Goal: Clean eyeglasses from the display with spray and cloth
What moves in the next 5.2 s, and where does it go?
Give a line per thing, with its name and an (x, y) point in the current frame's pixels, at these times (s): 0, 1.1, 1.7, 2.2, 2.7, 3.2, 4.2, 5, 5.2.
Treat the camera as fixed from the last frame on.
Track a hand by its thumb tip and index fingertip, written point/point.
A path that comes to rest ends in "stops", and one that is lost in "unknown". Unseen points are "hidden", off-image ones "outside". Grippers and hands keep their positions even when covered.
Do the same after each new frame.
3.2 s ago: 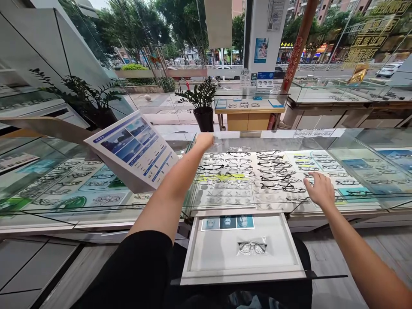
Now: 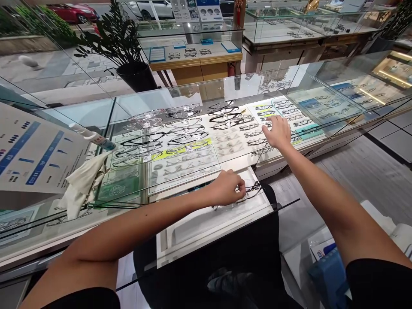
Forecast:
bunch of dark-framed eyeglasses: (248, 191) (237, 152) (236, 151) (236, 150) (233, 154) stops
bunch of dark-framed eyeglasses: (227, 121) (227, 121) (227, 121) (227, 121) (227, 121) (231, 118) (253, 147) (237, 160) (233, 149)
left hand: (243, 192)/(241, 198) (234, 157)/(234, 158) (235, 155)/(232, 158) (235, 154)/(233, 155) (252, 163)/(246, 171) (229, 125)/(224, 123) (244, 152)/(241, 155) (231, 164)/(229, 166) (229, 151)/(227, 155)

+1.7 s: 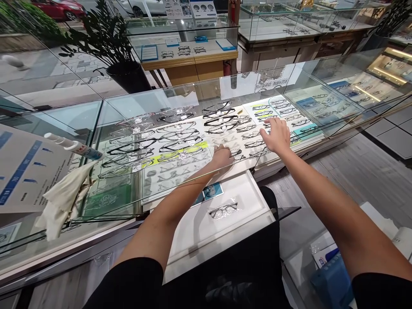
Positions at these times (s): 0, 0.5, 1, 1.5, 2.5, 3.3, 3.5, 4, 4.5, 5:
bunch of dark-framed eyeglasses: (222, 123) (222, 123) (222, 123) (228, 121) (252, 154) (235, 165) (230, 153) (226, 141) (227, 138) (229, 139)
left hand: (232, 159)/(229, 161) (232, 157)/(231, 158) (250, 171)/(245, 180) (225, 128)/(220, 127) (242, 160)/(239, 162) (228, 168)/(227, 171) (226, 155)/(225, 158) (223, 143)/(224, 145) stops

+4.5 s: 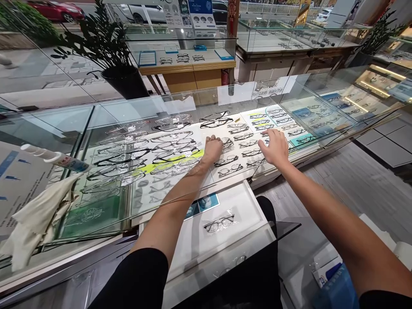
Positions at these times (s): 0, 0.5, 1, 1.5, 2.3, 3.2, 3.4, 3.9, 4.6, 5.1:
left hand: (223, 147)/(223, 150) (224, 149)/(224, 152) (225, 147)/(222, 150) (224, 146)/(220, 144) (227, 147)/(222, 147) (217, 148)/(213, 149) (218, 149)/(214, 151) (217, 152)/(212, 151) (232, 217)/(223, 219) (218, 121)/(213, 123)

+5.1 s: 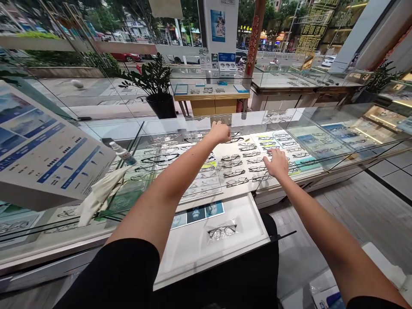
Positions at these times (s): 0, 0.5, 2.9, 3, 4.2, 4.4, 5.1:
bunch of dark-framed eyeglasses: (233, 137) (234, 136) (231, 147) (232, 148) (233, 150) (234, 150) (229, 149)
left hand: (232, 138)/(228, 139) (234, 141)/(231, 140) (230, 151)/(229, 153) (228, 149)/(229, 153) (232, 147)/(228, 147) (233, 146)/(229, 148) (242, 167)/(242, 169)

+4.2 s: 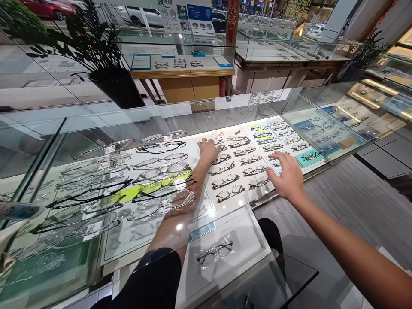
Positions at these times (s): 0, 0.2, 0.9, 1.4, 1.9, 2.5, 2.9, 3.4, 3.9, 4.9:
thin dark-rimmed eyeglasses: (162, 188) (162, 188) (162, 188) (162, 188) (162, 188) (153, 220) outside (186, 210) (185, 219) (179, 220)
left hand: (220, 145)/(215, 145) (221, 144)/(216, 145) (236, 177)/(236, 178) outside outside outside outside outside outside outside
right hand: (269, 166)/(269, 158) (269, 166)/(269, 159) (269, 166)/(270, 157) (266, 163)/(267, 158) (173, 208)/(177, 195) (168, 220)/(172, 220) (203, 297)/(204, 299) (195, 207)/(197, 206) (196, 214)/(199, 211) (192, 213)/(195, 202)

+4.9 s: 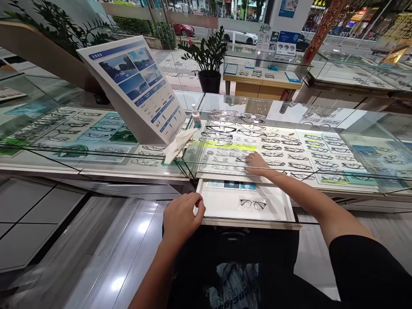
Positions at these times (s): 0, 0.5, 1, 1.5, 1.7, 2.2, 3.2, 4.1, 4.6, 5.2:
thin metal-rimmed eyeglasses: (248, 133) (248, 133) (248, 133) (248, 132) (247, 132) (242, 201) (245, 154) (245, 157) (243, 160) (243, 160)
right hand: (244, 168)/(246, 164) (242, 173)/(241, 169) (252, 139)/(253, 142) (252, 136)/(252, 138) (251, 136)/(252, 140) (247, 220)/(246, 209) (243, 161)/(246, 157) (247, 171)/(247, 169) (215, 152)/(217, 154) (212, 142)/(217, 141)

